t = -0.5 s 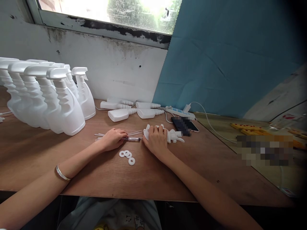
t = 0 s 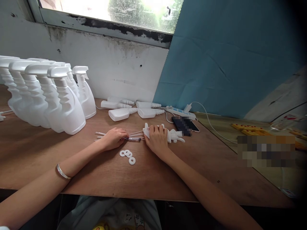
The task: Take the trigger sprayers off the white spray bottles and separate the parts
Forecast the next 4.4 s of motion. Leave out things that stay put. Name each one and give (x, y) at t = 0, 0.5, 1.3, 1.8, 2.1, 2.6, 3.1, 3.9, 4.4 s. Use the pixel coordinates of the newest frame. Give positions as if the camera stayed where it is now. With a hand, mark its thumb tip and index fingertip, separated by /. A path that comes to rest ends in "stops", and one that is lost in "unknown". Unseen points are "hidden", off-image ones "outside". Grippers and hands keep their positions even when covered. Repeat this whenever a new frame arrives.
white plastic bottle: (71, 111) (71, 111) (71, 111) (71, 111) (71, 111) (71, 111) (71, 111) (71, 111) (84, 109)
white trigger sprayer head: (59, 73) (59, 73) (59, 73) (59, 73) (59, 73) (59, 73) (59, 73) (57, 67) (75, 67)
left hand: (124, 138)/(129, 139) (124, 138)/(129, 139) (124, 138)/(130, 139) (124, 139)/(130, 137) (125, 139)/(131, 137) (124, 139)/(130, 137) (125, 139)/(131, 137) (85, 88)/(71, 66) (81, 76)/(79, 70)
right hand: (147, 134)/(151, 130) (145, 135)/(149, 131) (143, 135)/(147, 131) (147, 134)/(151, 130) (149, 134)/(153, 129) (150, 134)/(148, 131) (148, 138)/(147, 135) (145, 134)/(144, 134) (139, 140)/(138, 134)

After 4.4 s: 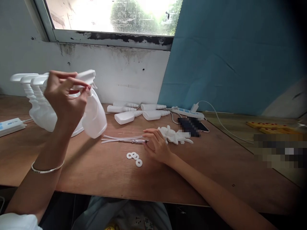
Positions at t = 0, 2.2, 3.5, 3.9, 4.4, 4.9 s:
white plastic bottle: (94, 115) (145, 117) (162, 107) (162, 108) (163, 108) (167, 108)
white trigger sprayer head: (84, 78) hidden (128, 73) (124, 78) (108, 77) (54, 55)
thin white dip tube: hidden hidden hidden hidden (126, 88) (116, 75)
right hand: (145, 142)/(143, 136) (160, 134)/(161, 131) (169, 122)/(179, 119) (171, 121)/(182, 117) (177, 120)/(182, 117) (178, 119)/(183, 112)

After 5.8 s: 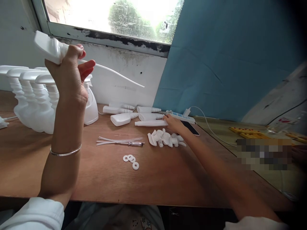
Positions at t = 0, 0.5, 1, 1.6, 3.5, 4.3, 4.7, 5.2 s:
white trigger sprayer head: (50, 47) (55, 48) (84, 55) (136, 82) hidden (54, 36) (116, 125) (120, 145)
thin white dip tube: (118, 73) (118, 73) (132, 86) hidden hidden (117, 138) (117, 139) hidden
left hand: (78, 52)/(68, 48) (83, 53)/(69, 50) (109, 64)/(99, 58) (154, 93)/(149, 86) unknown
right hand: (167, 126)/(164, 120) (164, 129)/(159, 119) (157, 100)/(158, 94) (144, 95)/(147, 101) (123, 94)/(125, 111) (110, 139)/(106, 138) (134, 143)/(132, 139) (135, 145)/(134, 139)

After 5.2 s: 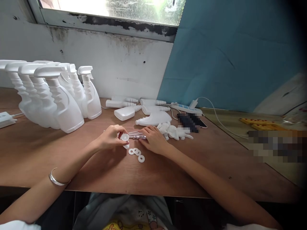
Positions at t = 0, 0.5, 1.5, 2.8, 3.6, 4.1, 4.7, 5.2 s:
white trigger sprayer head: (125, 139) (127, 140) (126, 138) (125, 141) (126, 143) (125, 135) (131, 137) (140, 146)
small clear-handled screwdriver: (137, 137) (138, 139) (142, 149) (145, 140) (147, 136) (144, 137) (136, 143) (136, 143)
white ring washer: (125, 137) (128, 139) (126, 138) (126, 141) (126, 145) (126, 150) stops
left hand: (129, 142)/(128, 138) (132, 147)/(133, 141) (126, 143)/(130, 140) (125, 143)/(129, 143) (123, 146)/(129, 144) (121, 137)/(127, 134) (135, 143)/(133, 126) (137, 148)/(138, 130)
right hand: (140, 139)/(139, 133) (145, 140)/(144, 139) (141, 152)/(141, 151) (143, 141)/(148, 140) (147, 133)/(151, 134) (144, 133)/(149, 133) (136, 146)/(135, 135) (147, 147)/(148, 146)

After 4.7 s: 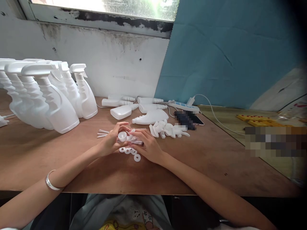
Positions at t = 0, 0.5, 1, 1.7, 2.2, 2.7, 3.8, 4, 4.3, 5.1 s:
white trigger sprayer head: (126, 137) (135, 145) (168, 142) (168, 141) hidden hidden (170, 141) stops
white plastic bottle: (62, 112) (62, 112) (62, 112) (57, 113) (103, 107) (115, 121) (109, 105) (121, 115) (120, 118) (121, 120)
white trigger sprayer head: (38, 70) (38, 70) (38, 70) (40, 71) (148, 92) (156, 132) (193, 123) (199, 122) (190, 123) (146, 137)
thin white dip tube: hidden hidden hidden hidden hidden hidden hidden (173, 88) (160, 93) (97, 122)
left hand: (130, 142)/(128, 125) (132, 148)/(133, 129) (71, 112)/(49, 100) (69, 118)/(55, 119) (102, 117)/(95, 111) (109, 126)/(113, 125) (107, 112)/(101, 103) (122, 122)/(119, 115) (125, 120)/(123, 115) (135, 134)/(134, 144)
right hand: (131, 145)/(130, 134) (142, 146)/(143, 145) (173, 144)/(175, 142) (168, 143)/(168, 135) (150, 132)/(153, 121) (148, 128)/(150, 127) unknown

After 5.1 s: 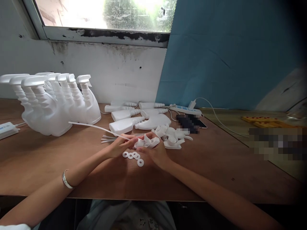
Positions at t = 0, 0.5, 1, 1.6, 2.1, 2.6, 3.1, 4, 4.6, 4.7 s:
small clear-handled screwdriver: (134, 147) (134, 147) (134, 147) (134, 147) (134, 147) (134, 147) (134, 147) (144, 138) (148, 141) (150, 142)
white trigger sprayer head: (148, 142) (148, 145) (157, 138) (152, 142) (150, 141) (139, 138) (123, 129) (123, 131) (130, 139) (131, 141)
thin white dip tube: (102, 128) (93, 136) (101, 100) (126, 137) (128, 138) (129, 138) (130, 138) hidden hidden hidden
left hand: (138, 139)/(136, 149) (138, 146)/(138, 156) (123, 134)/(119, 145) (103, 148)/(105, 146) (115, 145)/(112, 143) (137, 148)/(138, 141) (130, 133)/(127, 131) (129, 134)/(127, 131) unknown
right hand: (137, 148)/(142, 140) (139, 154)/(146, 147) (155, 142)/(155, 136) (147, 148)/(149, 140) (146, 146)/(148, 140) (144, 143)/(144, 137) (144, 148)/(143, 146) (150, 145)/(151, 143) (149, 146)/(154, 148) (150, 145)/(155, 146)

